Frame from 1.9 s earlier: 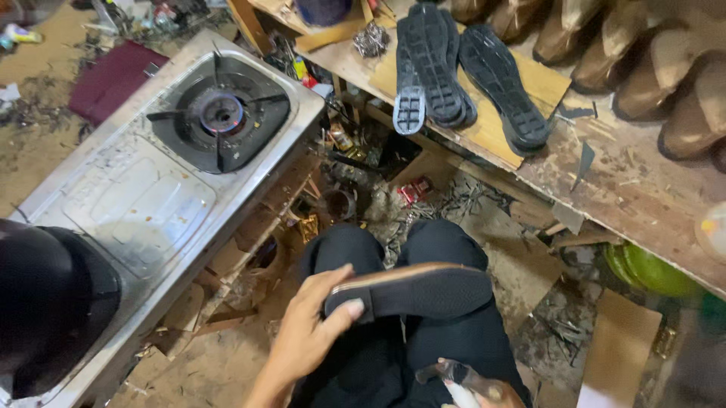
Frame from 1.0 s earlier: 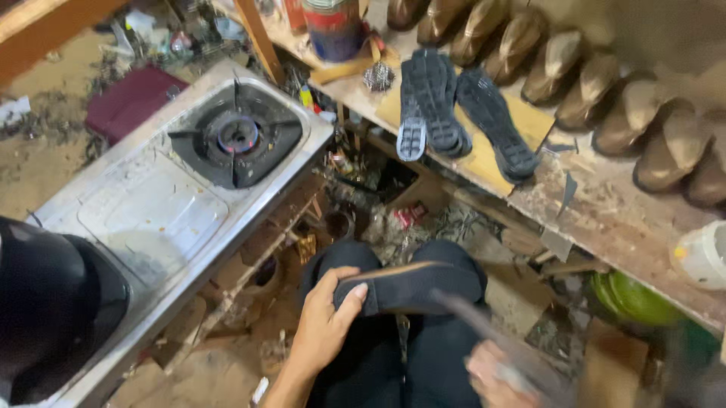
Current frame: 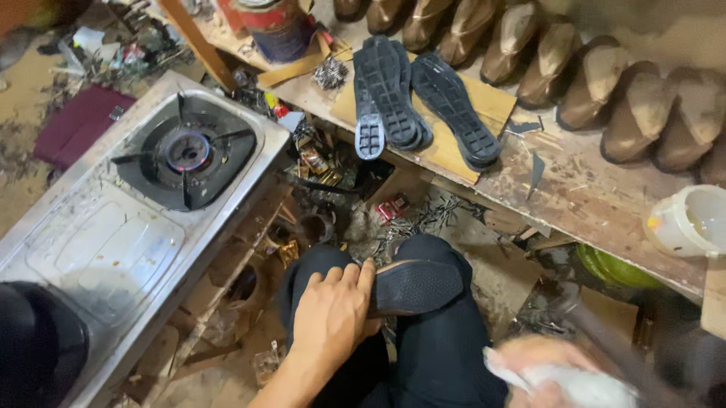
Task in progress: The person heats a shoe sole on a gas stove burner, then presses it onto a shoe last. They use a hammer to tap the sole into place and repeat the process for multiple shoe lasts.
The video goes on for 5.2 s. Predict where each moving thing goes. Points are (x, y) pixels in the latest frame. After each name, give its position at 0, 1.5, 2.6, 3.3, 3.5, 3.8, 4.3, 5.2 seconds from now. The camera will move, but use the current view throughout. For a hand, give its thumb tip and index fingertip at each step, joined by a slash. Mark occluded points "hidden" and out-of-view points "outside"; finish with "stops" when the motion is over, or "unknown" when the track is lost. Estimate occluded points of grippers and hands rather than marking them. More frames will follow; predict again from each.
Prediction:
bronze shoe on last with black sole: (395, 288) (385, 290) (386, 320) (376, 371) (369, 345) (352, 301) (339, 335) outside
hammer with white wrapped handle: (573, 376) (493, 346) (532, 371) (486, 371) (474, 349) (459, 297) (525, 267) (581, 213)
left hand: (374, 327)/(367, 262) (371, 325)/(363, 260) (336, 371)/(325, 302) (386, 315)/(397, 303) (382, 299)/(391, 294) (370, 270)/(375, 267) (339, 325)/(347, 301) outside/(395, 370)
right hand: (508, 361)/(500, 352) (462, 361)/(462, 342) (505, 361)/(510, 348) (472, 339)/(455, 328) (460, 317)/(445, 308) (430, 299)/(445, 322) (495, 246)/(497, 214) outside/(404, 364)

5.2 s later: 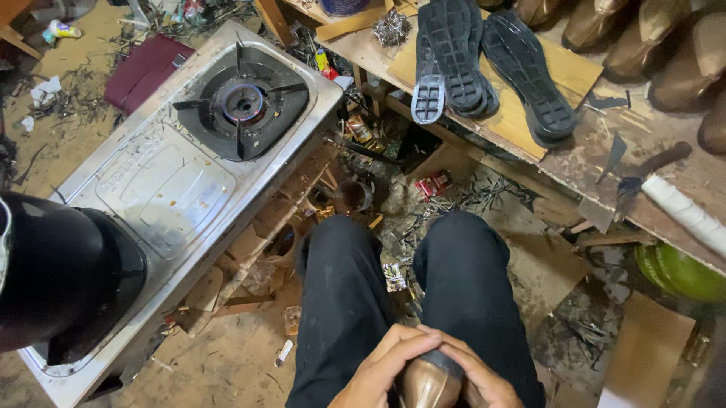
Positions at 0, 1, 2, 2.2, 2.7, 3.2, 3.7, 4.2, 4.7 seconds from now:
bronze shoe on last with black sole: (429, 385) (420, 389) (501, 355) (489, 325) (473, 315) (403, 317) (437, 306) (419, 302) (429, 300)
left hand: (424, 393)/(437, 341) (413, 389)/(424, 359) (386, 353)/(394, 302) (398, 342)/(395, 296) (407, 334)/(401, 292) (330, 269)/(340, 250) (330, 256)/(356, 249) (348, 259)/(335, 223) (380, 255)/(381, 228)
right hand: (472, 394)/(444, 338) (433, 388)/(412, 367) (544, 386)/(565, 280) (605, 337)/(568, 265) (548, 299)/(532, 263) (475, 355)/(474, 295) (508, 312)/(469, 309) (475, 325)/(438, 306) (438, 357)/(431, 313)

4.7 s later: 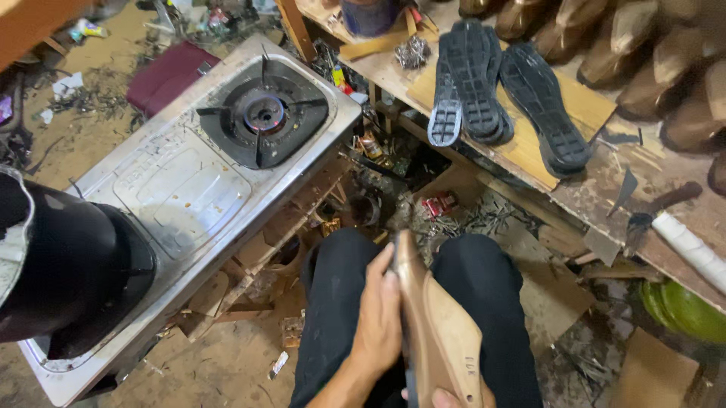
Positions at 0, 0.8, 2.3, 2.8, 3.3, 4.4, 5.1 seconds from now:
bronze shoe on last with black sole: (437, 329) (433, 350) outside outside outside outside (421, 336)
hammer with white wrapped handle: (683, 240) (683, 240) outside outside outside (674, 254) (684, 234)
left hand: (392, 280)/(393, 252) (397, 362)/(401, 287) outside outside outside outside (341, 249)/(376, 237)
right hand: (443, 389)/(436, 341) (436, 378)/(430, 347) outside/(575, 404) outside outside (650, 277)/(663, 242) (485, 392)/(481, 370)

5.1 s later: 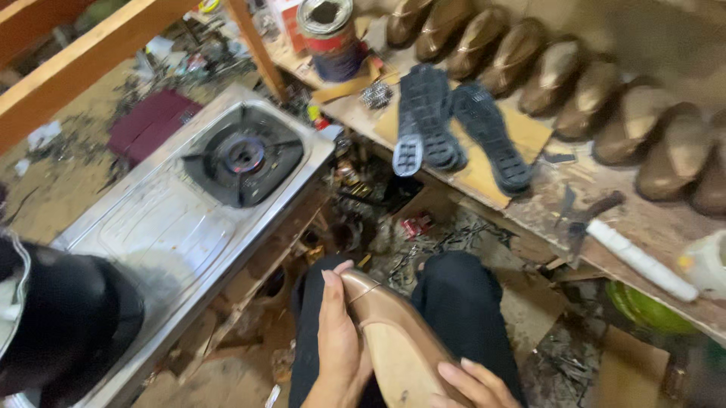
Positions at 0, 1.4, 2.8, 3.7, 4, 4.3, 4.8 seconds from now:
bronze shoe on last with black sole: (399, 346) outside hidden hidden hidden hidden hidden
bronze shoe on wooden last: hidden outside outside (418, 254) (341, 150) (227, 102) (175, 111)
left hand: (325, 277)/(355, 263) (374, 265)/(367, 250) (382, 266)/(377, 249) (344, 227)/(343, 208) (309, 226)/(300, 219) (302, 207)/(295, 209) (296, 199)/(289, 204)
right hand: (459, 390)/(453, 371) outside outside (442, 249)/(448, 220) (330, 129)/(333, 108) (197, 71)/(192, 58) (137, 63)/(136, 51)

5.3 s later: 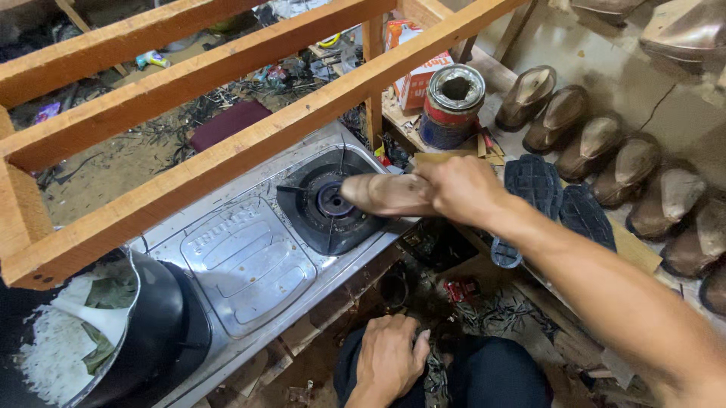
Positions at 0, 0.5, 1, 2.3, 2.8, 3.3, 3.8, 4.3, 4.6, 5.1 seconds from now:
bronze shoe on wooden last: (397, 194) (361, 333) (458, 388) outside outside outside outside outside outside outside
black rubber sole: (535, 193) (535, 193) (535, 193) (412, 307) (370, 201) (337, 212) (306, 201) (336, 203) (366, 192) (622, 312)
left hand: (427, 334)/(414, 332) (409, 378)/(376, 325) outside/(494, 407) (446, 334)/(459, 329) (371, 264)/(356, 239) (356, 216)/(342, 198) (306, 217)/(292, 205) (358, 240)/(352, 213) (487, 383)/(496, 362) outside
right hand: (413, 193)/(409, 179) (442, 328)/(433, 308) (617, 319)/(636, 291) (521, 364)/(514, 332) (414, 222)/(424, 221) (368, 200)/(374, 192) (387, 187)/(388, 169) (364, 211)/(375, 203) (391, 211)/(403, 208) (677, 380)/(661, 340)

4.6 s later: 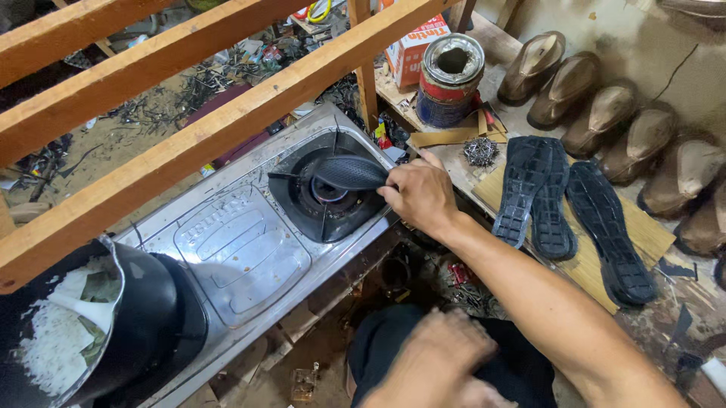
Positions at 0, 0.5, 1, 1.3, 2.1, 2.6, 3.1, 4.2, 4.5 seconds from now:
bronze shoe on wooden last: (458, 394) (481, 392) outside outside outside outside outside outside outside
black rubber sole: (361, 175) (670, 332) outside outside outside outside outside outside outside
left hand: (480, 371)/(490, 350) outside outside outside outside outside outside outside outside
right hand: (376, 195)/(389, 192) (680, 374)/(665, 329) outside outside outside outside outside outside outside

